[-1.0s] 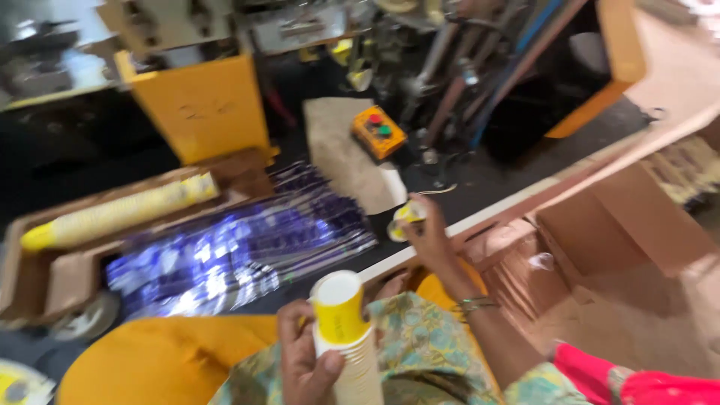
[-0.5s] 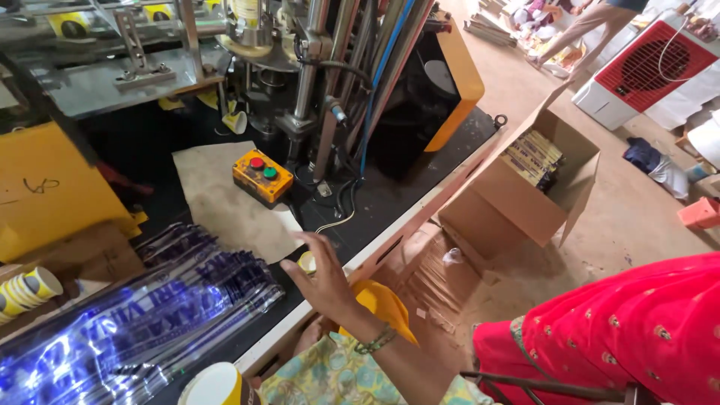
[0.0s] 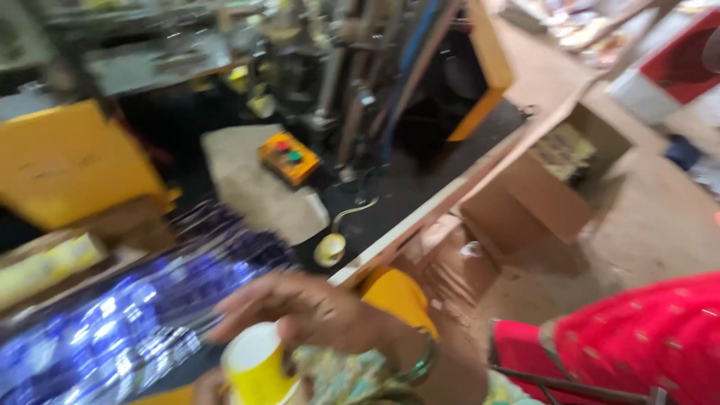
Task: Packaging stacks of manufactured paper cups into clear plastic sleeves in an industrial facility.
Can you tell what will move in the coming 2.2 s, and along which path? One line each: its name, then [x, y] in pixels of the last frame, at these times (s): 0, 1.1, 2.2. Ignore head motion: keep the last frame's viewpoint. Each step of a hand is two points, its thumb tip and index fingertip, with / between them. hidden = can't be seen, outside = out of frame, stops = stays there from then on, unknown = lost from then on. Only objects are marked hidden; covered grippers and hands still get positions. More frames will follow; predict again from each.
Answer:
stack of yellow paper cups: hidden outside [277, 383]
right hand: [283, 324]/[236, 306] [261, 367]/[235, 294] [272, 384]/[236, 269]

